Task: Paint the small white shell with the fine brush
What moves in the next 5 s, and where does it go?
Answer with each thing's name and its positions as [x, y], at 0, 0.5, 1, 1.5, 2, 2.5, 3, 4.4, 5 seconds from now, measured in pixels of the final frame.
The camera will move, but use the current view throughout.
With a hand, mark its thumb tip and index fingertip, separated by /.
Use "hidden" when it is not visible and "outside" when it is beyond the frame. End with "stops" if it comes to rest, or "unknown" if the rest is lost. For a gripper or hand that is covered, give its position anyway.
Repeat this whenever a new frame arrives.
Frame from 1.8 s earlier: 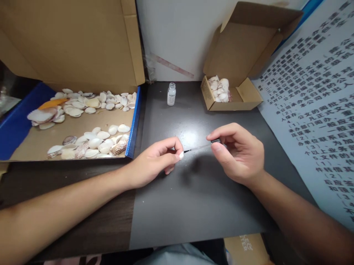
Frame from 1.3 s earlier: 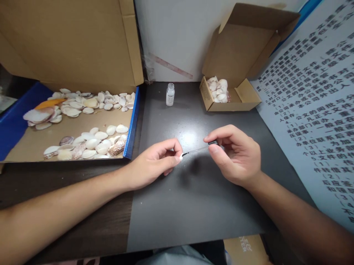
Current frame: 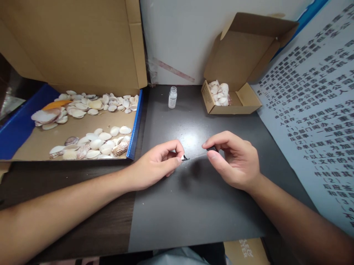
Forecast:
small white shell: [183, 158] [182, 158] [183, 158] [183, 158] [183, 155] [181, 154] [179, 150] stops
left hand: [184, 160]/[179, 162] [185, 159]/[179, 163] [183, 160]/[178, 163] [184, 160]/[179, 163] [184, 157]/[180, 160] [182, 156]/[178, 158] [181, 151]/[176, 152] stops
right hand: [207, 152]/[205, 151] [211, 151]/[209, 151] [207, 152]/[206, 152] [212, 149]/[208, 148] [210, 153]/[212, 149] [210, 153]/[217, 148] [210, 156]/[216, 150] [209, 153]/[211, 149] [209, 152]/[211, 147]

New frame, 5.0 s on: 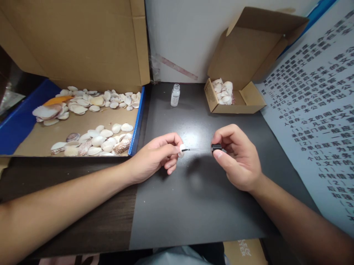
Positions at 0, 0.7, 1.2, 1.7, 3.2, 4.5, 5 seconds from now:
fine brush with black cap: [204, 149] [203, 148] [202, 149] [201, 150] [202, 152] [200, 151] [198, 155]
right hand: [212, 151]/[215, 146] [211, 149]/[214, 145] [212, 150]/[215, 145] [211, 151]/[215, 147] [208, 153]/[209, 148] [209, 156]/[210, 151] [208, 156]/[207, 154]

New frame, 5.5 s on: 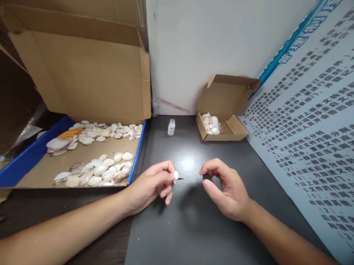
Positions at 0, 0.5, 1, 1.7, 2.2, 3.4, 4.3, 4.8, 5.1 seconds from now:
left hand: [180, 176]/[175, 179] [179, 176]/[174, 179] [180, 177]/[174, 180] [179, 177]/[175, 179] [178, 176]/[173, 179] [178, 175]/[175, 177] [180, 181]/[175, 183] stops

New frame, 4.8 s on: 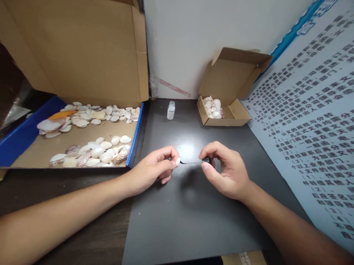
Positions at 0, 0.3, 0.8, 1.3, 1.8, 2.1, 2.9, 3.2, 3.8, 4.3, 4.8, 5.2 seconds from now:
right hand: [204, 163]/[203, 162] [206, 162]/[204, 160] [204, 164]/[203, 163] [205, 162]/[203, 162] [204, 164]/[201, 163] [206, 165]/[205, 165] [205, 168]/[207, 169] [203, 169]/[202, 163] stops

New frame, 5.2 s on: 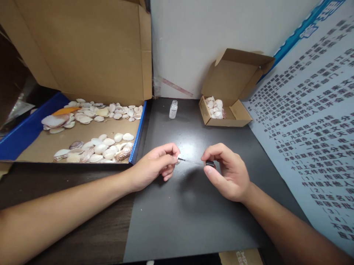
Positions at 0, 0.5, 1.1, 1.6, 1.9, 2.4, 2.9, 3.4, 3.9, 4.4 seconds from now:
small white shell: [179, 158] [179, 157] [179, 158] [179, 157] [179, 157] [181, 161] [188, 180] [182, 175] [179, 168] [176, 170]
fine brush with black cap: [197, 162] [198, 161] [198, 160] [198, 163] [201, 154] [195, 141] [198, 139] [196, 149] [202, 150] [195, 147]
left hand: [181, 160]/[176, 160] [181, 160]/[176, 161] [182, 160]/[176, 161] [182, 160]/[176, 161] [183, 160]/[176, 162] [187, 164]/[180, 164] [191, 183]/[190, 183] [184, 179]/[182, 180] [182, 174]/[182, 178] [176, 167]/[179, 175]
right hand: [205, 166]/[204, 163] [205, 166]/[205, 162] [203, 165]/[205, 161] [204, 167]/[207, 164] [205, 159]/[207, 157] [199, 147]/[206, 146] [206, 148]/[201, 143] [198, 161]/[193, 145] [197, 166]/[203, 155] [191, 164]/[194, 158]

